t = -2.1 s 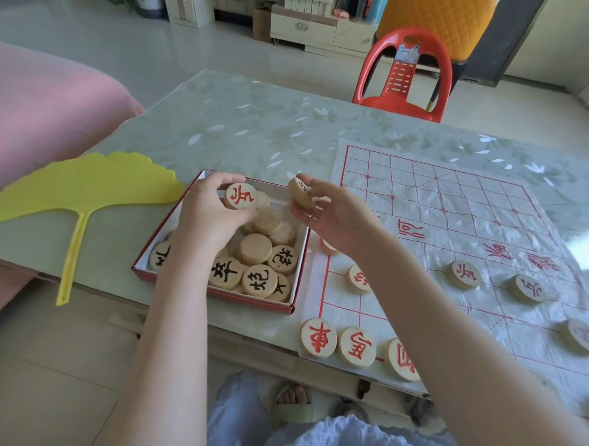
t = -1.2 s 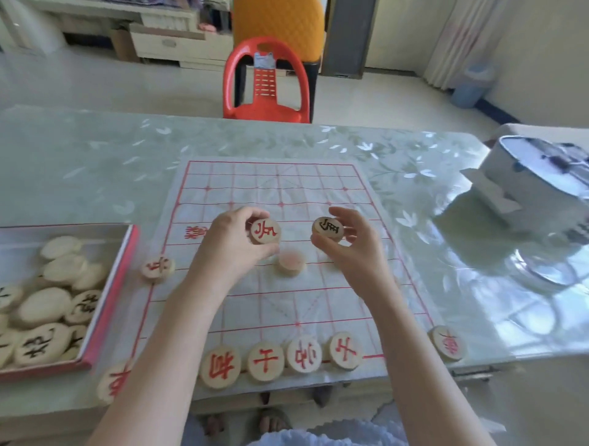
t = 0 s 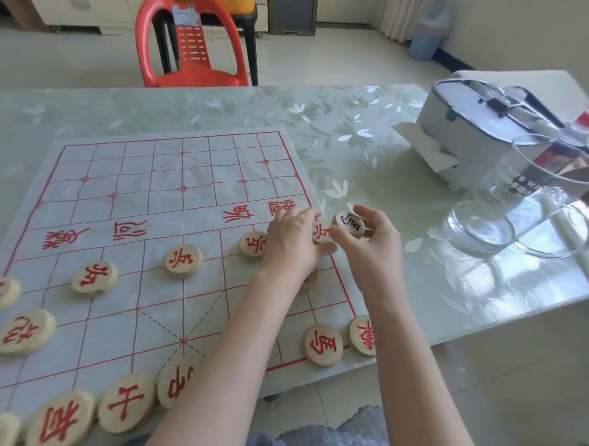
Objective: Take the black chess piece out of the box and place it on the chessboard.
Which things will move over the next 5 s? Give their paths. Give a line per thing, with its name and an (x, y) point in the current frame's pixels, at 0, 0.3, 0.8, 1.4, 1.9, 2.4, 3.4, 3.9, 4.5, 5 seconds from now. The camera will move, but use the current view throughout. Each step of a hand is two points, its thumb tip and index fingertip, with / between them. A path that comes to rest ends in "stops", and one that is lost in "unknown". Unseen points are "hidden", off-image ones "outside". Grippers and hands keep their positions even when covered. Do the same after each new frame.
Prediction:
black horse (馬) chess piece: (349, 223) (308, 214) (262, 128) (254, 132) stops
red elephant (相) chess piece: hidden hidden hidden hidden hidden hidden outside outside outside (137, 314)
black chariot (車) chess piece: hidden hidden hidden hidden hidden hidden outside outside outside (174, 256)
left hand: (335, 236)/(319, 206) (259, 213)/(256, 192) (156, 193)/(153, 169) (160, 190)/(156, 165) (55, 218)/(51, 193) outside outside outside outside (161, 344)/(152, 283)
right hand: (334, 226)/(352, 204) (292, 219)/(308, 194) (252, 128)/(261, 110) (244, 132)/(261, 113) (133, 193)/(119, 174) outside outside outside outside (197, 264)/(201, 215)

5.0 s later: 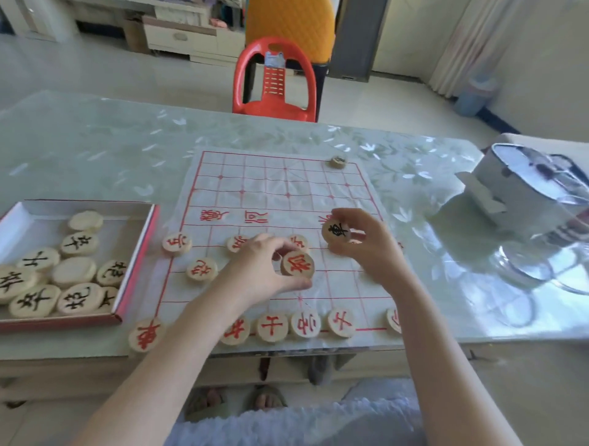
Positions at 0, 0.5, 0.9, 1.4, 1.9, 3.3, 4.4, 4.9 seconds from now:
red elephant (相) chess piece: (297, 265) (389, 314) (389, 314) hidden hidden hidden hidden hidden
black chariot (車) chess piece: (336, 231) (367, 250) (359, 249) (295, 233) (212, 164) (201, 150) stops
black soldier (卒) chess piece: (79, 243) (79, 243) (79, 243) (79, 243) hidden (81, 244) (113, 188) (164, 182)
black cannon (炮) chess piece: (113, 272) (113, 272) (113, 272) (113, 272) (113, 272) (113, 271) (191, 192) (222, 172)
left hand: (317, 284)/(303, 249) (392, 331)/(380, 291) (395, 327)/(376, 279) (200, 201)/(203, 197) (105, 201)/(107, 192) (94, 248)/(79, 228) (132, 194)/(104, 165) (178, 187)/(161, 162)
right hand: (326, 243)/(330, 212) (357, 258)/(359, 233) (350, 260)/(351, 232) (285, 239)/(289, 214) (204, 170)/(214, 154) (103, 272)/(98, 256) (180, 206)/(185, 182) (213, 178)/(223, 159)

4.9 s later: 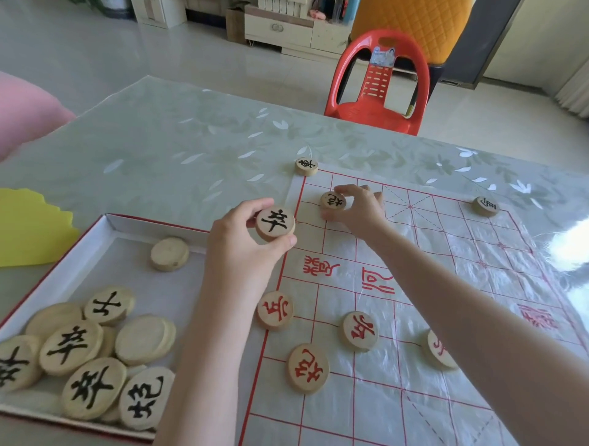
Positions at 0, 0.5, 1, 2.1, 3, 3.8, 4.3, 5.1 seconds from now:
black soldier (卒) chess piece: (275, 222) (300, 209) (296, 216) stops
black advisor (士) chess piece: (169, 254) (169, 254) (169, 254) (159, 234) (331, 250) (431, 188) (435, 193) (433, 193)
black cannon (炮) chess piece: (145, 397) (145, 397) (145, 397) (162, 369) (418, 310) (533, 253) (533, 245) (510, 242)
left hand: (295, 234)/(277, 195) (311, 220)/(299, 193) (300, 213)/(286, 191) (183, 248)/(165, 219) (372, 272)/(345, 226) (451, 198)/(437, 176) (446, 196)/(435, 181) (337, 256)/(350, 239)
right hand: (322, 208)/(336, 184) (378, 219)/(368, 207) (370, 237)/(356, 223) (155, 377)/(151, 336) (400, 334)/(399, 287) (522, 263)/(526, 233) (521, 253)/(530, 228) (427, 280)/(418, 258)

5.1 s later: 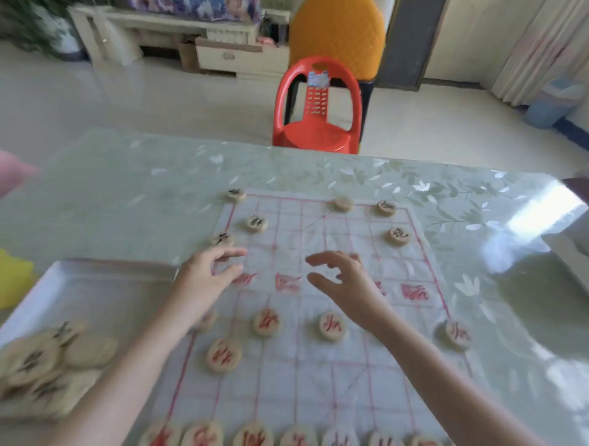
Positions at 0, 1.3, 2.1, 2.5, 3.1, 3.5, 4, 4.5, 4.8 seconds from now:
black soldier (卒) chess piece: (46, 390) (79, 329) (296, 241) (369, 219) (413, 232) (410, 240) (432, 253) stops
black chariot (車) chess piece: hidden (128, 345) (349, 268) (418, 255) (427, 208) (413, 206) stops
left hand: (241, 265)/(249, 251) (105, 336)/(105, 300) (313, 257)/(305, 230) (379, 235)/(373, 209) (425, 245)/(419, 223) (423, 252)/(417, 229) (444, 262)/(436, 236) (319, 244)/(324, 235) (162, 294)/(173, 279)
right hand: (307, 274)/(303, 258) (121, 355)/(130, 315) (339, 281)/(348, 254) (409, 266)/(416, 243) (419, 210)/(431, 196) (406, 211)/(419, 193) (447, 226)/(450, 209) (367, 242)/(363, 224) (265, 286)/(258, 266)

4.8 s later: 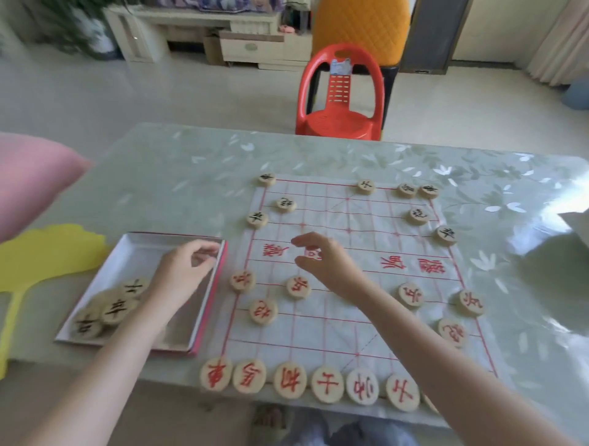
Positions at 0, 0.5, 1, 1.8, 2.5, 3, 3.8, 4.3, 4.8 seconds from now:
black soldier (卒) chess piece: (118, 309) (134, 328) (135, 326) (167, 281) (343, 222) (375, 219) (400, 230) stops
black elephant (象) chess piece: hidden (156, 303) (177, 280) (223, 259) (383, 211) (393, 187) stops
left hand: (213, 261)/(220, 250) (158, 326)/(153, 306) (158, 329)/(148, 294) (189, 294)/(176, 265) (355, 234)/(344, 212) (384, 228)/(375, 208) (408, 235)/(397, 212) (255, 247)/(259, 234) (132, 324)/(133, 304)
right hand: (297, 257)/(290, 240) (174, 305)/(160, 288) (193, 274)/(190, 260) (217, 274)/(224, 238) (375, 220)/(383, 193) (390, 188)/(395, 171) (409, 202)/(407, 184) (311, 246)/(303, 230) (180, 317)/(165, 294)

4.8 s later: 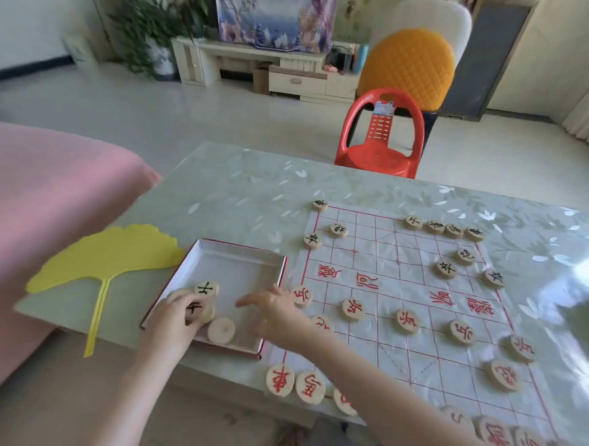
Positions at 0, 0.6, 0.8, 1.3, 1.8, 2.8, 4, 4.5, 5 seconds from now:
black soldier (卒) chess piece: (195, 310) (196, 305) (197, 304) (251, 276) (358, 258) (405, 256) (399, 258) stops
black general (將) chess piece: (221, 330) (234, 314) (236, 312) (296, 277) (389, 260) (400, 215) (394, 219) stops
black elephant (象) chess piece: hidden (207, 313) (207, 313) (207, 313) (207, 313) (207, 313) (207, 313) (202, 313) (231, 298)
left hand: (204, 322)/(206, 304) (204, 318)/(197, 290) (209, 317)/(198, 292) (262, 289)/(252, 262) (367, 268)/(360, 247) (406, 253)/(397, 235) (201, 303)/(204, 284) (211, 290)/(208, 273) (214, 297)/(210, 275)
right hand: (251, 321)/(238, 299) (241, 298)/(245, 290) (231, 317)/(230, 293) (290, 288)/(296, 258) (382, 270)/(390, 243) (398, 214)/(402, 202) (232, 308)/(224, 287) (202, 322)/(212, 299) (225, 306)/(231, 281)

